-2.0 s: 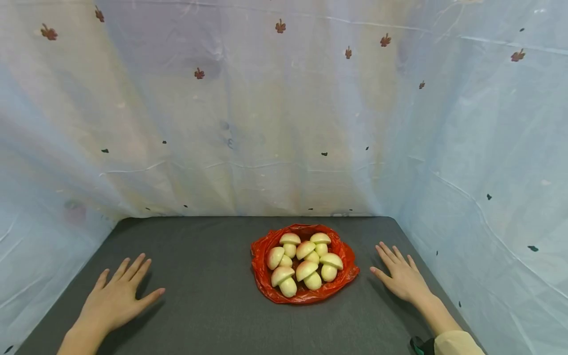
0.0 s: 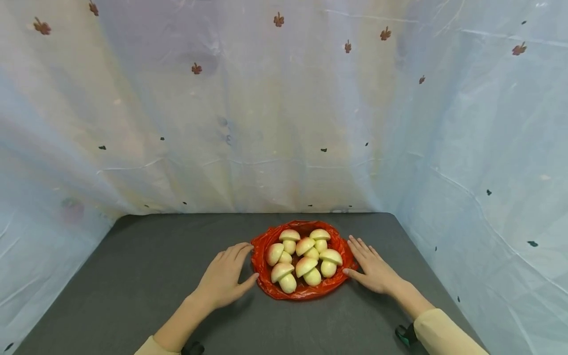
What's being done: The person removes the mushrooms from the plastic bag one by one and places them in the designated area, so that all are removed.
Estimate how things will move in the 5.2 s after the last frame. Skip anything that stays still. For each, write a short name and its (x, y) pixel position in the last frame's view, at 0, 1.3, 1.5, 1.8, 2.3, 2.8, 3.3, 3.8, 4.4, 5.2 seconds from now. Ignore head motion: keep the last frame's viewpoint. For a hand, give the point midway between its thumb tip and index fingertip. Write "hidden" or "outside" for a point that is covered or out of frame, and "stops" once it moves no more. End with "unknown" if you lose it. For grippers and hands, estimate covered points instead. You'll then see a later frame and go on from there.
cream mushroom with pink cap: (285, 276) (288, 277) (288, 277) (288, 277) (285, 276) (279, 273) (261, 266) (236, 257) (205, 251) (170, 243)
left hand: (252, 262) (287, 280) (288, 280) (287, 280) (286, 280) (279, 277) (260, 268) (234, 260) (202, 253) (166, 245)

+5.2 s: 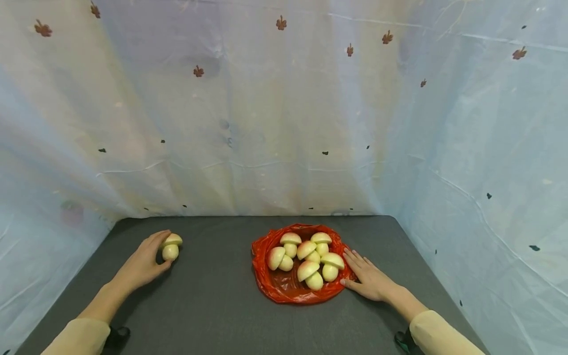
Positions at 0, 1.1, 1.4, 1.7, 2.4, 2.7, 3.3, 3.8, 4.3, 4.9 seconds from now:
left hand: (166, 249) (163, 246) (163, 246) (164, 245) (184, 233) (204, 238) (251, 254) (270, 260) (274, 261) (280, 259)

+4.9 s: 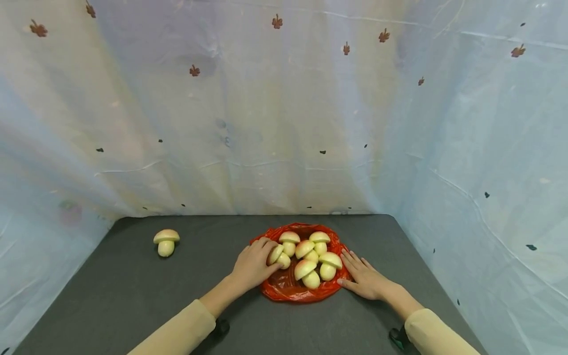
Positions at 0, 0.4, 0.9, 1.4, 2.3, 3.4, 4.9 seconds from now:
cream mushroom with pink cap: (280, 257) (280, 256) (280, 255) (278, 255) (265, 249) (219, 235) (194, 240)
left hand: (277, 258) (279, 257) (279, 257) (278, 257) (265, 252) (217, 237) (189, 240)

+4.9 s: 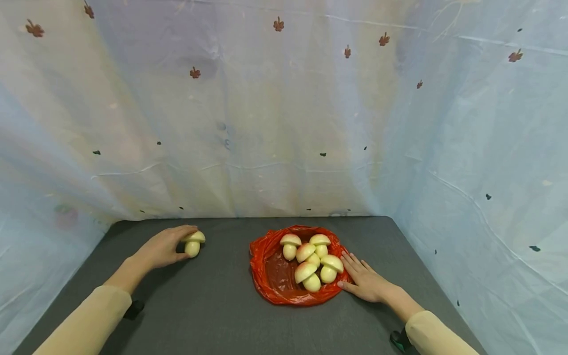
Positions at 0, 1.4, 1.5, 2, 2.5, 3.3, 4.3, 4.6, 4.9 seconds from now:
left hand: (188, 244) (201, 233) (208, 232) (248, 243) (281, 263) (305, 279) (312, 280) stops

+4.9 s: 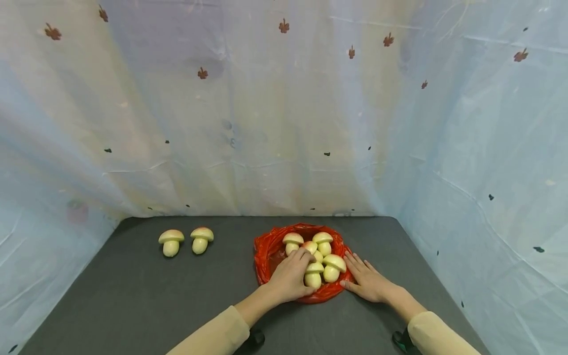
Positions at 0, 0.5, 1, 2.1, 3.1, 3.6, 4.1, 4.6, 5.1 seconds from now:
cream mushroom with pink cap: (313, 275) (311, 271) (302, 265) (258, 241) (228, 235) (225, 240) stops
left hand: (312, 277) (311, 274) (300, 268) (255, 245) (225, 238) stops

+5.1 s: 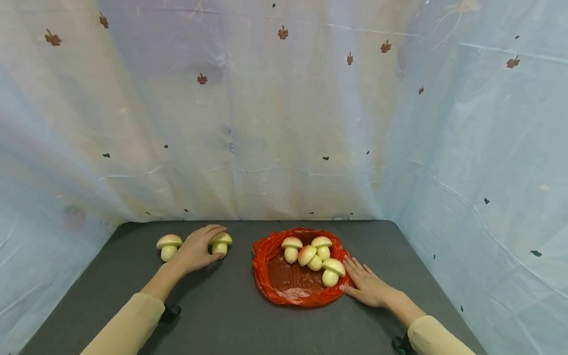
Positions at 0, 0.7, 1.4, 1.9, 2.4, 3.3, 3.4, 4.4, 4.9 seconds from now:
cream mushroom with pink cap: (332, 272) (332, 272) (332, 272) (332, 272) (332, 272) (334, 272) (334, 272) (327, 260) (308, 245)
left hand: (221, 242) (254, 240) (294, 247) (318, 253) (331, 269) (335, 273) (334, 273) (326, 262) (306, 248)

